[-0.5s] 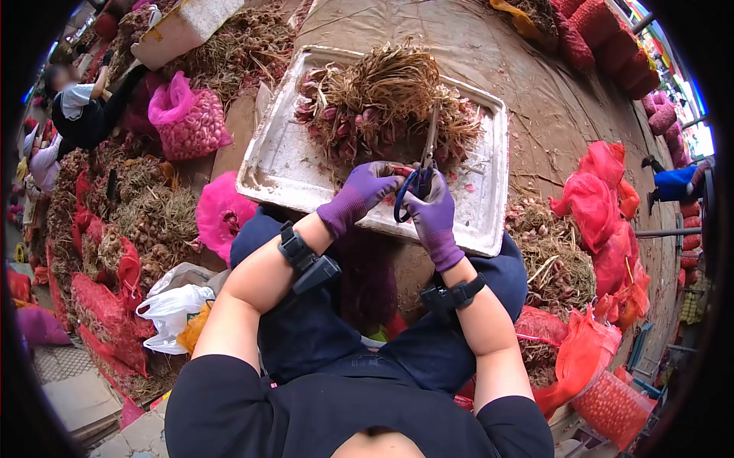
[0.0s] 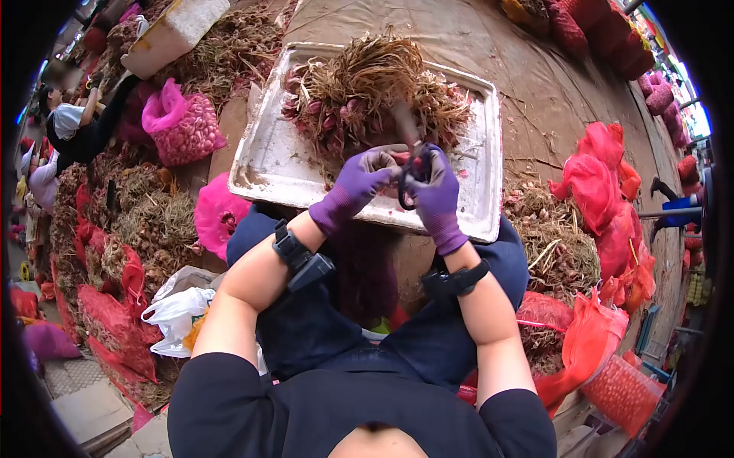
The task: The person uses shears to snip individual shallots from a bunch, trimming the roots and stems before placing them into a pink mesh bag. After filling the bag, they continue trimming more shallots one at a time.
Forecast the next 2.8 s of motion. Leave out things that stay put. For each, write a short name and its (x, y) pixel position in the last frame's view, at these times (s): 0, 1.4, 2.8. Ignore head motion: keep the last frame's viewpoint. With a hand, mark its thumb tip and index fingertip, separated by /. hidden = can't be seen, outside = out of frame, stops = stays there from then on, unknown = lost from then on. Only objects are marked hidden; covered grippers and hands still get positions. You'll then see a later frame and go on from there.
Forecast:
blue-handled shears: (414, 155) (447, 161) (396, 171)
left hand: (396, 170)/(400, 154) (403, 183)/(409, 176) (358, 123)/(377, 121)
right hand: (404, 174)/(419, 154) (423, 162)/(419, 155) (376, 193)/(402, 172)

